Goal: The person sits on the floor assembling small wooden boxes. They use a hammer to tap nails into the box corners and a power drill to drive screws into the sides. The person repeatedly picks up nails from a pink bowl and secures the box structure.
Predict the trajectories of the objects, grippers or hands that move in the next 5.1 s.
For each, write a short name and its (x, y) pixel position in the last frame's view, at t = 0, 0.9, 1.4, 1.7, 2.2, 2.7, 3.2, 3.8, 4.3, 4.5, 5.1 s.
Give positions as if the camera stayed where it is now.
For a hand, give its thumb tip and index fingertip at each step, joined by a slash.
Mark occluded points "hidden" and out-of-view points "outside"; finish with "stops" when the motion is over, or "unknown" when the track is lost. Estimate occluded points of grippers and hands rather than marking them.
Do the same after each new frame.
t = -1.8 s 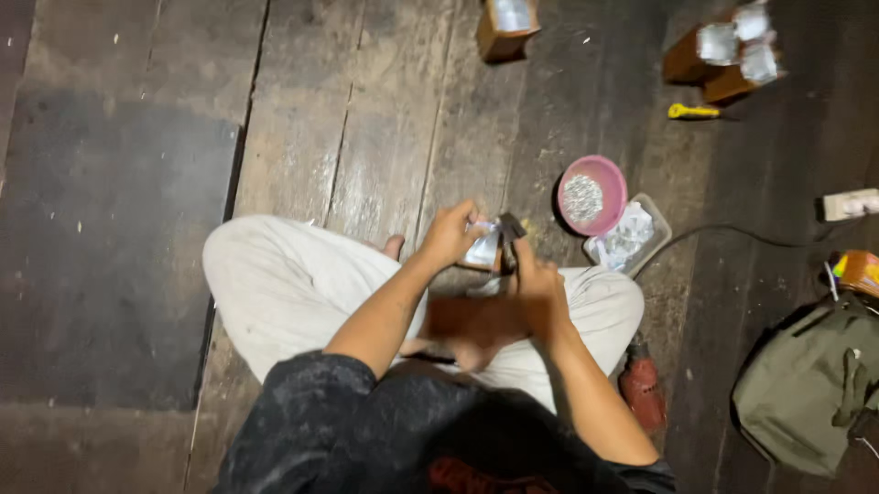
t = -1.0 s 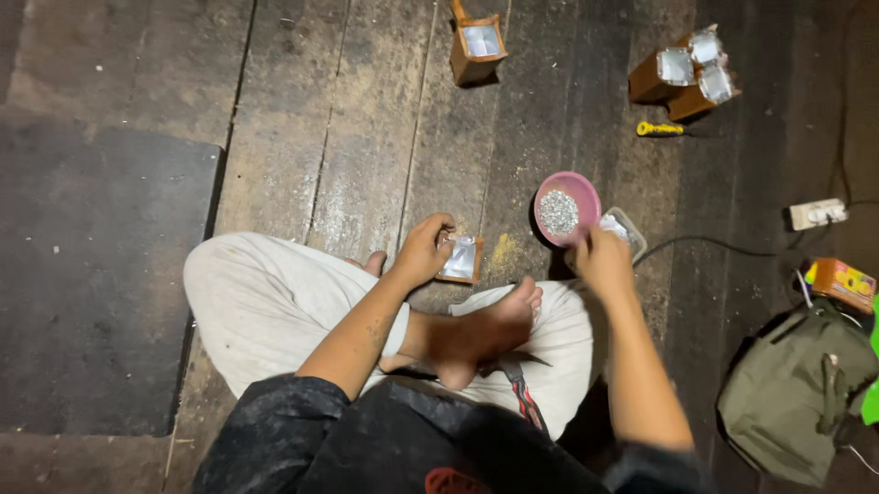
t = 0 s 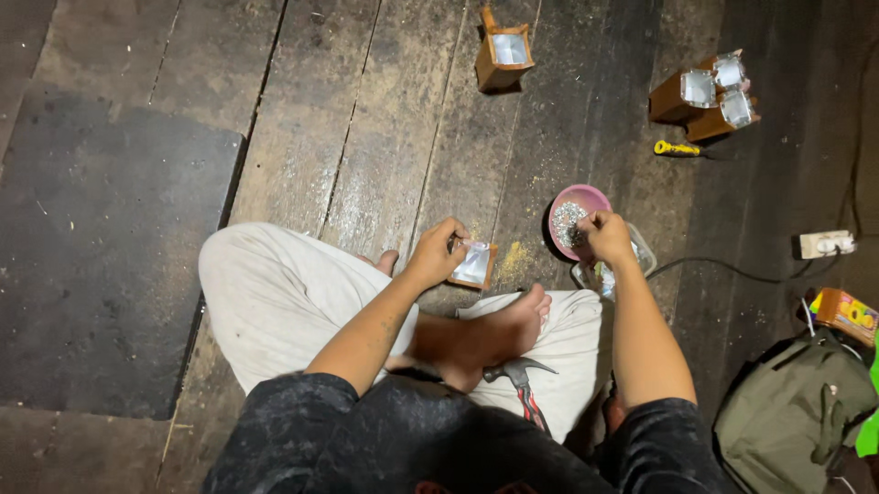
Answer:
claw hammer with red and black handle: (525, 394) (525, 394) (525, 394) (525, 394) (523, 398) (501, 267) (493, 261) (516, 293) (513, 411) stops
left hand: (465, 248)/(463, 236) (461, 250)/(450, 234) (461, 251)/(450, 235) (461, 252)/(449, 237) (460, 249)/(455, 235) (460, 250)/(448, 230) (461, 252)/(450, 234) (462, 253)/(464, 238) (464, 250)/(482, 227) (451, 249)/(461, 235) (463, 249)/(468, 230)
right hand: (580, 223)/(582, 224) (469, 246)/(467, 239) (465, 247)/(464, 239) (468, 243)/(478, 230) (527, 437)/(530, 409) (486, 295)/(505, 261) (485, 288)/(495, 275) (500, 318)/(516, 308) (523, 422)/(537, 401) (527, 330)/(543, 312) (477, 242)/(478, 243)

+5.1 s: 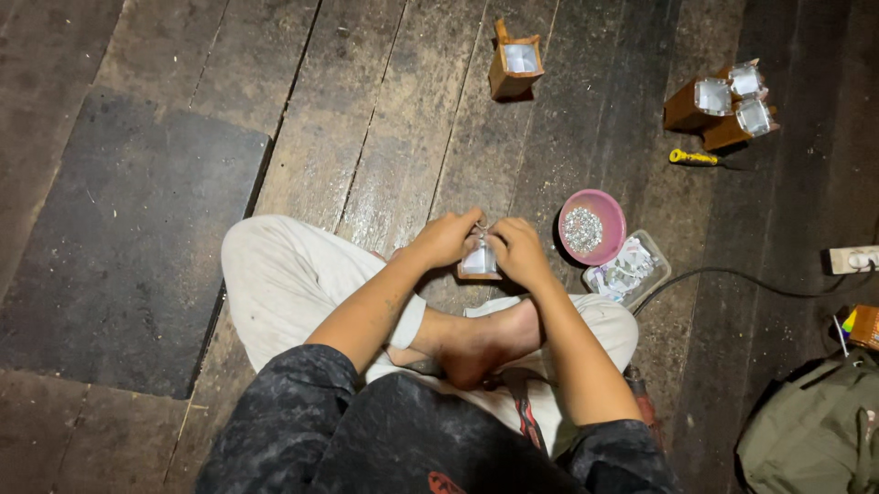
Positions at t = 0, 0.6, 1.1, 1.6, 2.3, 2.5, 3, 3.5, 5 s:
dark red power drill: (641, 406) (641, 406) (641, 406) (641, 406) (638, 434) (645, 430) (728, 337) (570, 247) (539, 240)
right hand: (487, 237)/(488, 238) (490, 244)/(489, 236) (490, 249)/(489, 239) (545, 265)/(566, 244) (627, 457)/(617, 463) (640, 459)/(635, 449) (722, 388)/(777, 363) (601, 305)/(640, 242) (577, 294)/(609, 234)

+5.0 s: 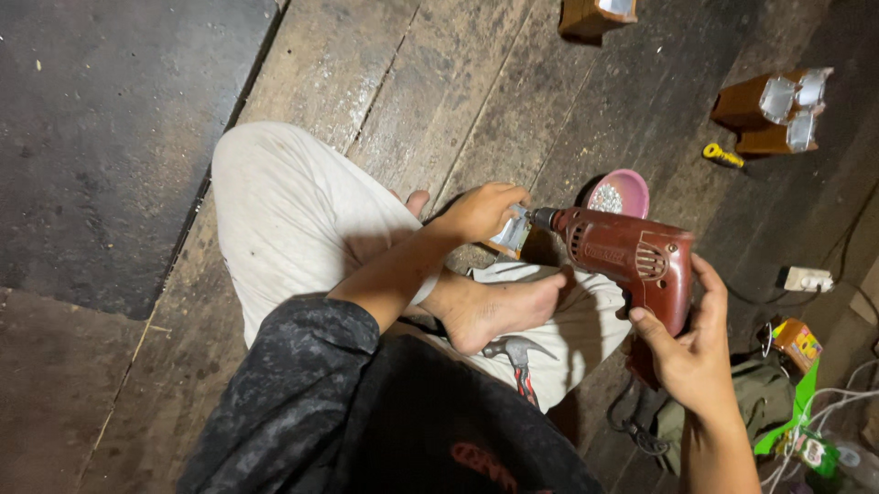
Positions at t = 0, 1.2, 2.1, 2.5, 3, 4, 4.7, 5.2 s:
dark red power drill: (629, 255) (624, 251) (611, 247) (612, 246) (640, 254) (612, 245) stops
left hand: (514, 213)/(526, 207) (514, 213)/(524, 205) (514, 214)/(518, 199) (513, 214)/(517, 201) stops
right hand: (638, 313)/(692, 259) (631, 312)/(689, 257) (627, 306)/(664, 239) (627, 300)/(663, 237) (647, 308)/(697, 242) (622, 294)/(664, 235) stops

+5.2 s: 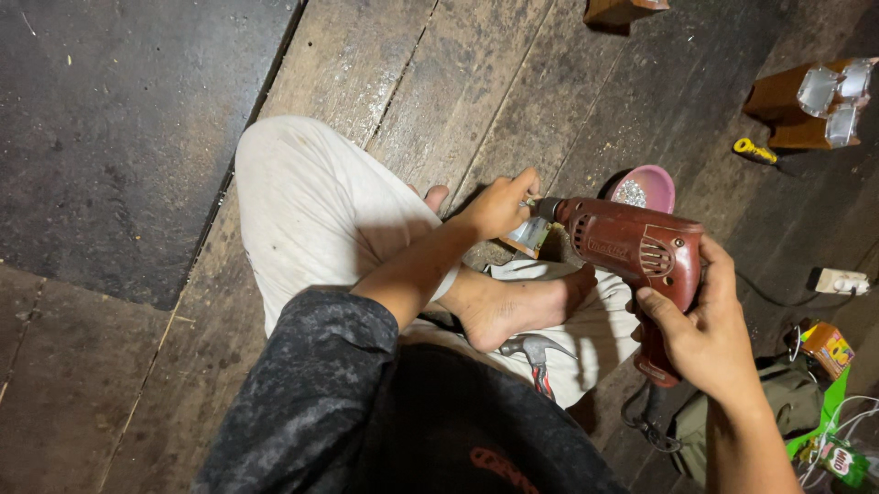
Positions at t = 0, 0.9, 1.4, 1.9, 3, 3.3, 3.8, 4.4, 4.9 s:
dark red power drill: (639, 246) (632, 238) (632, 238) (783, 391) hidden hidden hidden hidden hidden
right hand: (646, 296)/(694, 235) (644, 285)/(689, 231) (637, 285)/(683, 229) (750, 419)/(796, 399) (664, 262)/(670, 248) (603, 212)/(603, 202) (653, 216)/(657, 221) (574, 222)/(582, 214) (544, 209)/(544, 199)

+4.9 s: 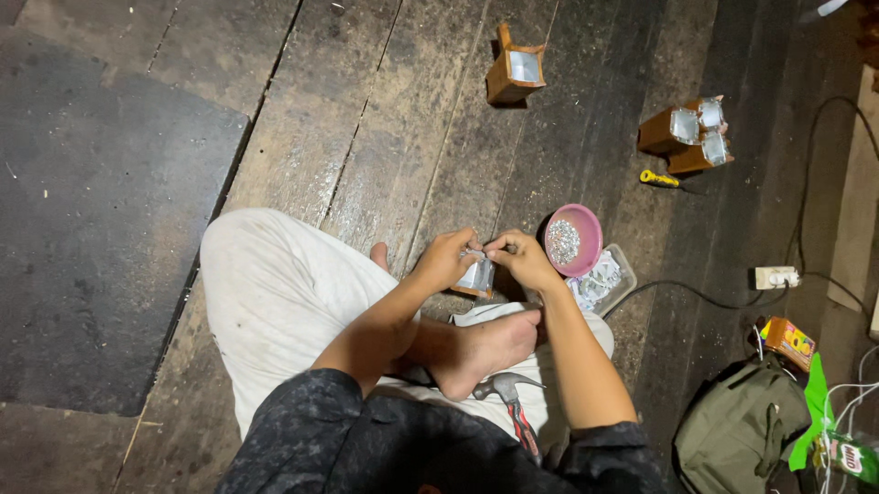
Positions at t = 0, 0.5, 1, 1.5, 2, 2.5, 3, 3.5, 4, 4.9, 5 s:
claw hammer with red and black handle: (515, 410) (515, 410) (515, 410) (515, 410) (515, 410) (516, 414) (557, 320) (524, 287) (520, 277) (496, 407) (506, 404)
left hand: (477, 258)/(474, 245) (475, 258)/(469, 247) (473, 259)/(466, 249) (473, 260)/(465, 251) (474, 259)/(462, 253) (478, 257)/(467, 257) (475, 263)/(464, 258) (475, 260)/(461, 257) (476, 259)/(463, 257) (478, 257)/(465, 252) (480, 257)/(468, 252)
right hand: (487, 256)/(486, 248) (485, 254)/(486, 249) (483, 255)/(483, 250) (480, 254)/(479, 250) (485, 257)/(486, 250) (503, 427)/(531, 413) (541, 342)/(574, 305) (515, 310)/(526, 288) (512, 305)/(518, 284) (495, 429)/(503, 392) (508, 422)/(510, 399)

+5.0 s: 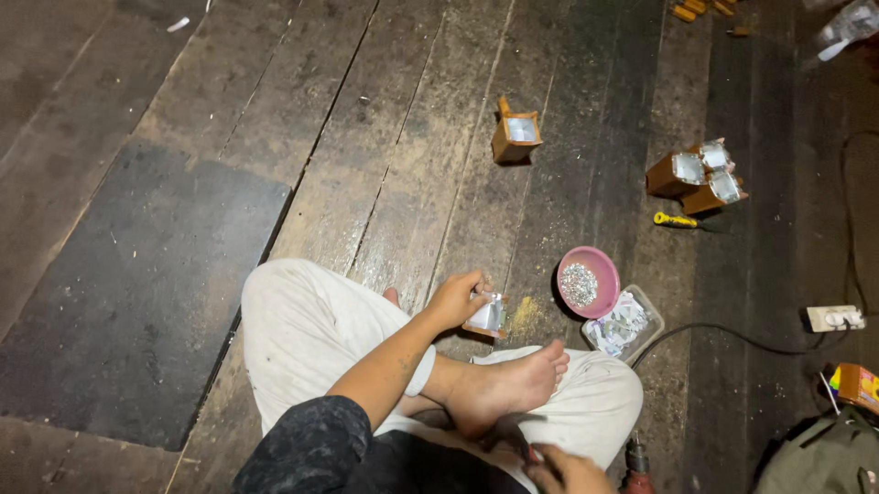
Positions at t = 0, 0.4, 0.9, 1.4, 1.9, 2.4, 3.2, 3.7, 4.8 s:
claw hammer with red and black handle: (526, 450) (528, 444) (528, 444) (528, 444) (528, 444) (528, 444) (528, 444) (526, 454) (519, 312)
right hand: (528, 470)/(531, 446) (607, 331)/(612, 314) (577, 295)/(575, 288) (591, 281)/(595, 280) (540, 286)/(539, 278) (488, 293)/(487, 286) (502, 299)/(509, 296) (527, 489)/(533, 480) (506, 338)/(521, 327)

